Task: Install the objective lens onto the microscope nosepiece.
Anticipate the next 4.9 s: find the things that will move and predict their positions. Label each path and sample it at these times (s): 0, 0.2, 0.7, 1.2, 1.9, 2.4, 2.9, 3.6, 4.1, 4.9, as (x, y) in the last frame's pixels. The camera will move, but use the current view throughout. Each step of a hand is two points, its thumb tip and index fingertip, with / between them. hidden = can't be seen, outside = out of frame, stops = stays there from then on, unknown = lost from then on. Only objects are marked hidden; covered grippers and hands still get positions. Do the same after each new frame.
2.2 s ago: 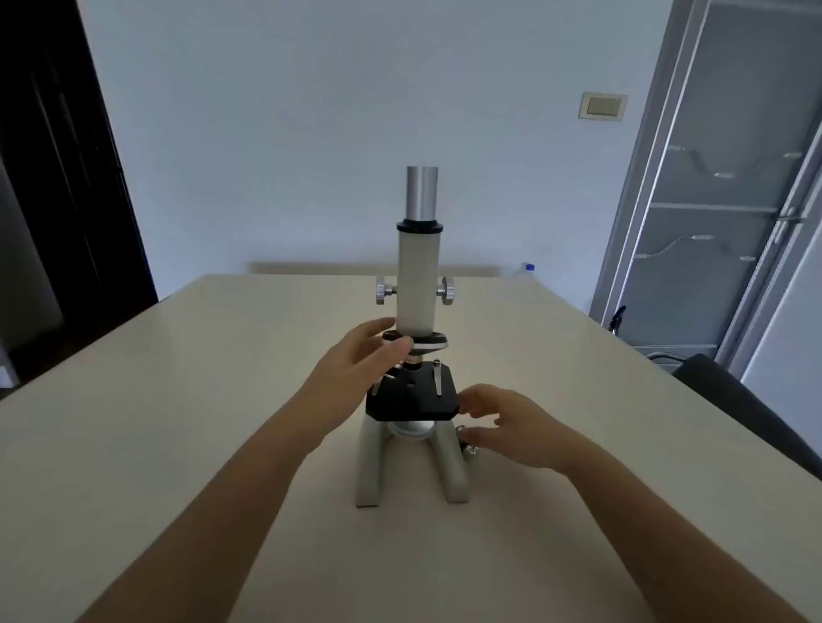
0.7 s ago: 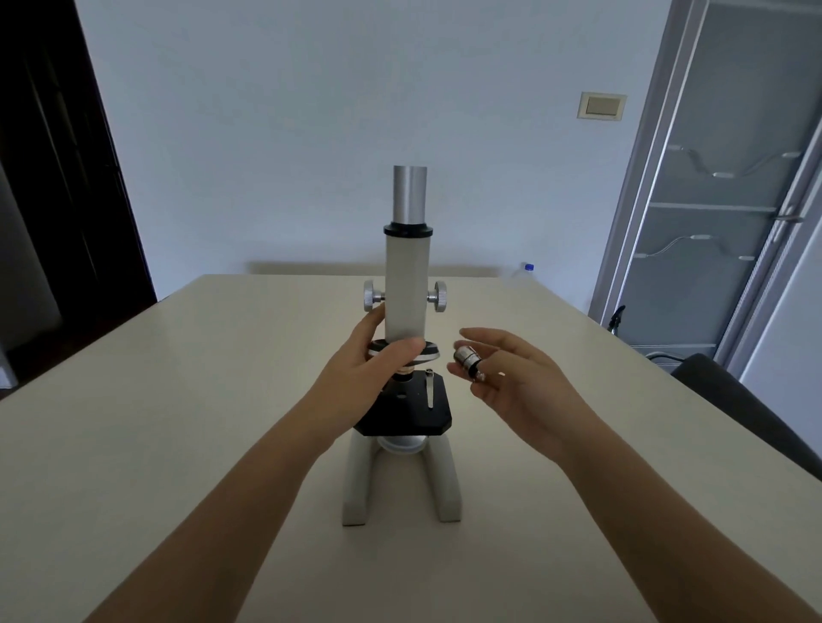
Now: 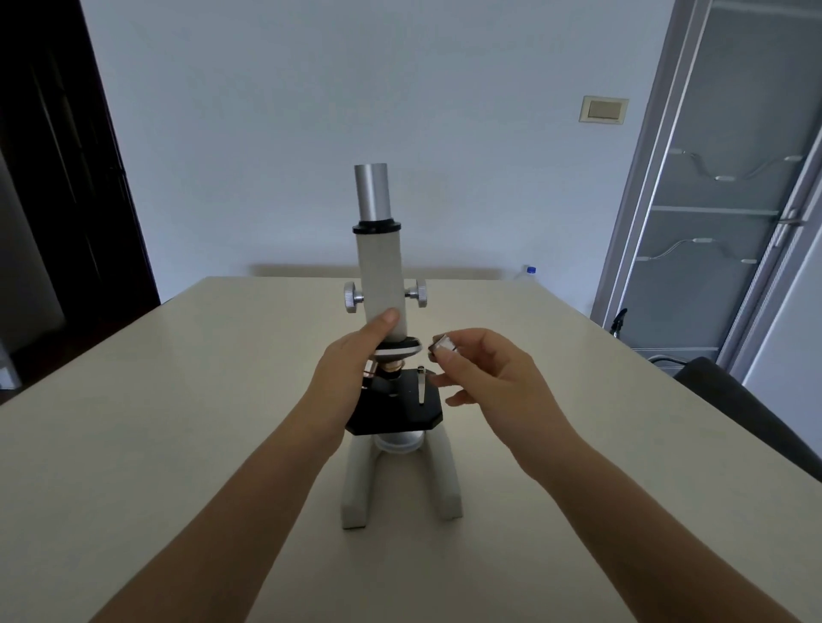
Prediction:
white monocular microscope: (392, 349) (381, 344) (366, 337) stops
silver objective lens: (443, 349) (433, 354) (397, 348) (390, 350) (383, 354) (386, 351) (385, 351) (387, 347) (382, 351) (385, 355)
left hand: (399, 310)/(416, 338) (379, 300)/(406, 328) (363, 293)/(393, 324) (366, 290)/(397, 322) (366, 291)/(393, 325) (367, 294)/(397, 326) (368, 291)/(393, 330) (367, 294)/(393, 327) stops
right hand: (439, 350)/(434, 342) (425, 360)/(424, 344) (388, 350)/(401, 347) (378, 348)/(391, 344) (385, 341)/(379, 350) (367, 351)/(375, 357) (381, 336)/(378, 353) (375, 347)/(369, 358) (384, 339)/(389, 347) (385, 340)/(383, 346)

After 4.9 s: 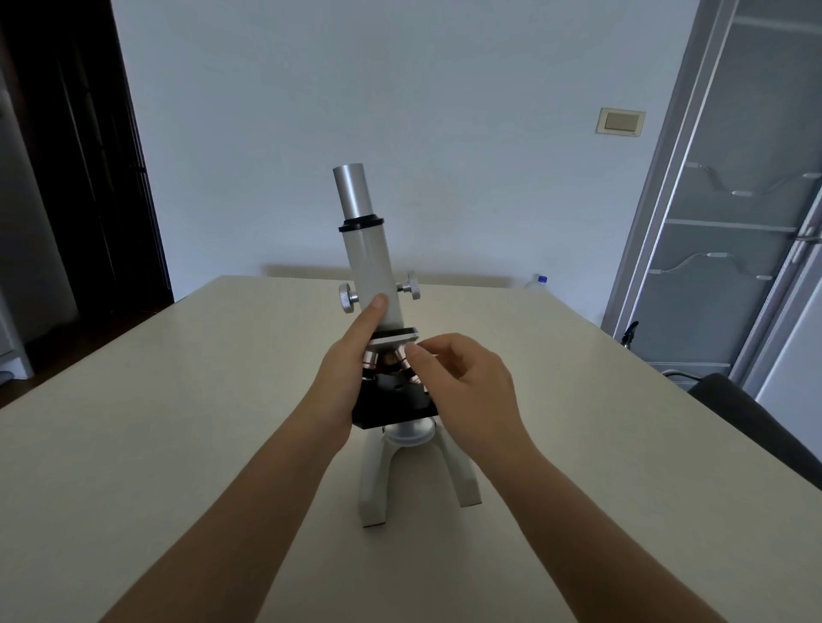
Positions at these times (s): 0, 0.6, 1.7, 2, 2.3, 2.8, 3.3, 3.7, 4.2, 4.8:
left hand: (395, 301)/(420, 333) (395, 301)/(422, 335) (384, 296)/(415, 328) (381, 295)/(412, 326) stops
right hand: (408, 345)/(405, 351) (410, 347)/(424, 350) (395, 359)/(418, 347) (395, 353)/(414, 346) (394, 363)/(411, 358) (390, 362)/(410, 350) (404, 346)/(408, 345) (401, 350)/(414, 340) (390, 371)/(419, 349) (389, 369)/(414, 343)

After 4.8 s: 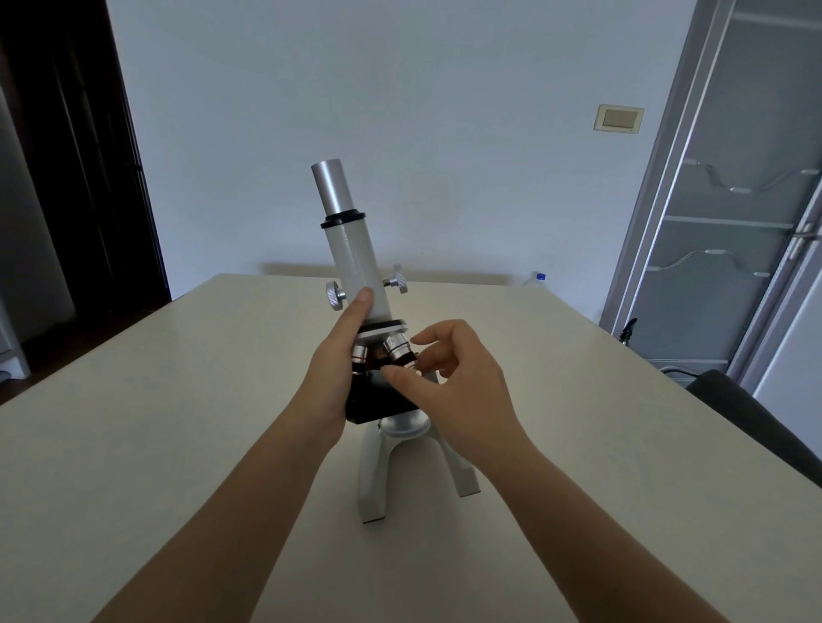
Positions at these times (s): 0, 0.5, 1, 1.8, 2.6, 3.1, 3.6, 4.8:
white monocular microscope: (380, 338) (381, 338) (382, 338) (384, 340) (385, 341) (390, 344) (409, 350) (428, 357)
silver objective lens: (399, 349) (401, 349) (400, 349) (403, 350) (407, 353) (411, 354) (432, 369) (450, 390)
left hand: (375, 287)/(408, 319) (378, 288)/(410, 321) (378, 289)/(408, 322) (380, 290)/(414, 324) (388, 295)/(417, 327) (397, 300)/(422, 333) (411, 307)/(437, 343) (405, 305)/(410, 330)
right hand: (386, 366)/(412, 341) (386, 358)/(409, 337) (402, 349)/(411, 341) (389, 355)/(406, 343) (390, 362)/(415, 345) (402, 355)/(409, 360) (423, 372)/(430, 371) (449, 375)/(440, 361)

